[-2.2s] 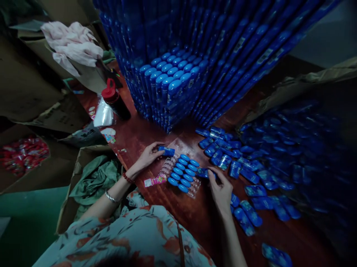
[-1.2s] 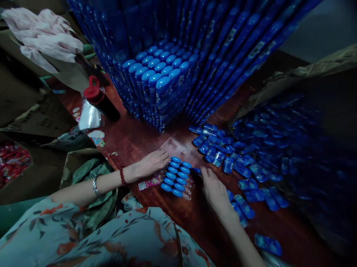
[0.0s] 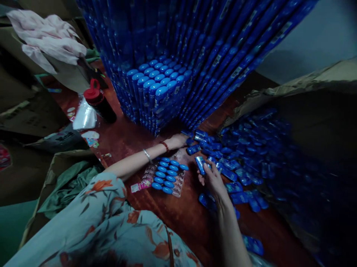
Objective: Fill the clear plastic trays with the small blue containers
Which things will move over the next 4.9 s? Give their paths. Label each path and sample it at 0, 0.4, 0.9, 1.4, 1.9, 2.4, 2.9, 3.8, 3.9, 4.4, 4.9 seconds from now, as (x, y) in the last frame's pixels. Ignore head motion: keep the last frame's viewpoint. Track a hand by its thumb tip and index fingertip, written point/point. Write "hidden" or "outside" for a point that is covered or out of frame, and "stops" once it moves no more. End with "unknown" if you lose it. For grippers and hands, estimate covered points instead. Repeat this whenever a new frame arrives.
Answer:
small blue container: hidden (142, 165) (146, 166) hidden hidden hidden (154, 159) (154, 159) (153, 156) (148, 151) (141, 141)
small blue container: (200, 165) (193, 184) (191, 181) (187, 178) (184, 175) (181, 172) stops
small blue container: hidden hidden hidden hidden hidden hidden (156, 145) (154, 158) (153, 160) (152, 165) (152, 165)
small blue container: hidden hidden hidden hidden hidden hidden (191, 190) (177, 175) (176, 175) (178, 177) (181, 179)
right hand: (204, 163)/(204, 160) (192, 188)/(190, 180) (190, 180)/(192, 177) (187, 179)/(178, 170) (184, 178)/(180, 169) (195, 158)/(189, 149) (194, 194)/(196, 185) (184, 180)/(177, 178) (185, 180)/(177, 178) (179, 182)/(176, 174) (184, 168)/(183, 162)

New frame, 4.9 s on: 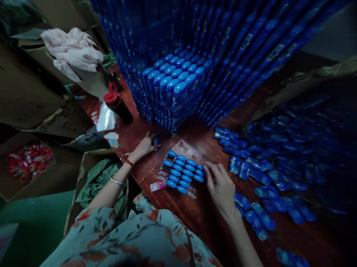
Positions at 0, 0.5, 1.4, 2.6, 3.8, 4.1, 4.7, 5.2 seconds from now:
clear plastic tray: (181, 176) (181, 176) (181, 176) (184, 177) (191, 183) stops
small blue container: (157, 141) (156, 151) (168, 157) hidden (180, 166) stops
small blue container: hidden hidden hidden hidden (198, 142) (166, 176) hidden hidden
small blue container: hidden hidden hidden hidden (231, 183) (228, 196) (209, 192) (206, 191)
left hand: (160, 143)/(157, 136) (160, 150)/(160, 146) (161, 159)/(170, 158) (184, 165)/(183, 151) (202, 145)/(204, 141) (165, 175)/(167, 169) (174, 182)/(180, 180) (183, 169)/(188, 167)
right hand: (206, 169)/(203, 162) (204, 173)/(205, 162) (195, 170)/(194, 161) (221, 163)/(218, 157) (225, 173)/(230, 171) (229, 191)/(229, 184) (213, 199)/(205, 189) (208, 194)/(199, 188)

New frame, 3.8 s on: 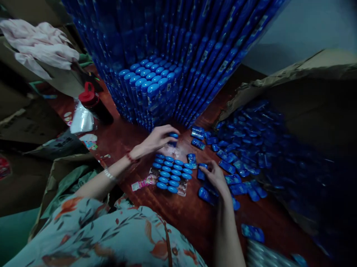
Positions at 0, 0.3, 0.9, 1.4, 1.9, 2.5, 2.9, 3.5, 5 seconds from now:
small blue container: (173, 138) (145, 171) hidden hidden (153, 169) stops
small blue container: (202, 172) (198, 182) (183, 181) stops
small blue container: hidden hidden hidden hidden hidden (139, 177) (144, 175) (150, 172) (154, 157)
small blue container: hidden hidden hidden hidden hidden (204, 184) (193, 191) (183, 183) (181, 169)
left hand: (177, 140)/(179, 137) (144, 170)/(146, 165) (154, 178)/(160, 175) (162, 164)/(167, 162) unknown
right hand: (200, 166)/(204, 164) (201, 180)/(203, 175) (190, 189)/(182, 181) (185, 186)/(178, 181) (202, 147)/(201, 141) (203, 185)/(205, 175) (191, 195)/(193, 192) (190, 191)/(183, 180) (189, 178)/(185, 169)

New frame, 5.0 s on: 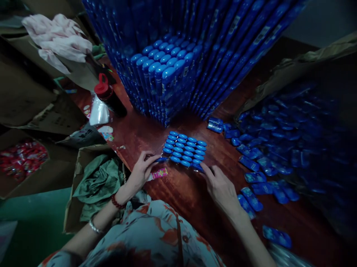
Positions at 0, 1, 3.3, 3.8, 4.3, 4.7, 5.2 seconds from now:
small blue container: (161, 159) (165, 154) hidden hidden hidden hidden hidden
small blue container: (199, 169) hidden (193, 171) (203, 167) (203, 174) (208, 171) (204, 170)
left hand: (156, 163)/(162, 158) (162, 157)/(173, 155) (177, 153)/(176, 136) (198, 161)/(209, 152) (198, 158)/(203, 148) (198, 158)/(204, 146) (198, 170)/(208, 166)
right hand: (205, 174)/(200, 164) (198, 174)/(189, 167) (205, 171)/(205, 162) (205, 169)/(204, 163) (203, 181)/(204, 170) (205, 177)/(202, 171) (208, 188)/(211, 172)

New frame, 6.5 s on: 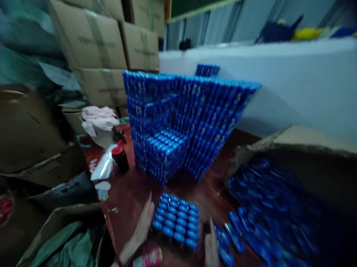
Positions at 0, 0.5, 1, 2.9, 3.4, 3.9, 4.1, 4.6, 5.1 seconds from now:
clear plastic tray: (176, 221) (186, 204) (164, 133) (169, 128) stops
bunch of small blue containers: hidden hidden hidden (249, 198) (222, 219) (201, 235) (196, 236) (206, 245) (205, 244)
left hand: (156, 204)/(157, 191) (168, 214)/(151, 180) (175, 153)/(161, 137) (250, 181)/(248, 174) (222, 205)/(221, 199) (188, 221)/(190, 207) (185, 242)/(188, 216) (186, 257)/(190, 230) (188, 250)/(194, 229)
right hand: (199, 236)/(207, 215) (206, 206)/(221, 179) (188, 121)/(184, 116) unknown

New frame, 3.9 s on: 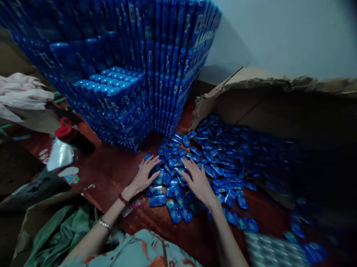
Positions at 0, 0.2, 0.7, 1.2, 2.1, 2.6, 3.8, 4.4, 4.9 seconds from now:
clear plastic tray: hidden hidden (273, 259) (273, 259) (232, 227) (232, 230) (131, 204) (141, 205) (145, 214)
bunch of small blue containers: (170, 178) (168, 180) (175, 182) (175, 182) (176, 182) (171, 175) stops
left hand: (160, 173)/(162, 162) (161, 187)/(162, 169) (163, 195)/(164, 177) (163, 191)/(166, 176) (183, 208)/(192, 196) (205, 229)/(215, 214) (125, 194)/(129, 186) (145, 208)/(145, 198) (153, 193)/(156, 188)
right hand: (181, 173)/(180, 160) (175, 192)/(178, 176) (195, 197)/(196, 183) (237, 247)/(239, 249) (211, 221)/(213, 224) (212, 226)/(210, 228) (148, 227)/(145, 228) (172, 193)/(164, 186) (175, 191)/(173, 185)

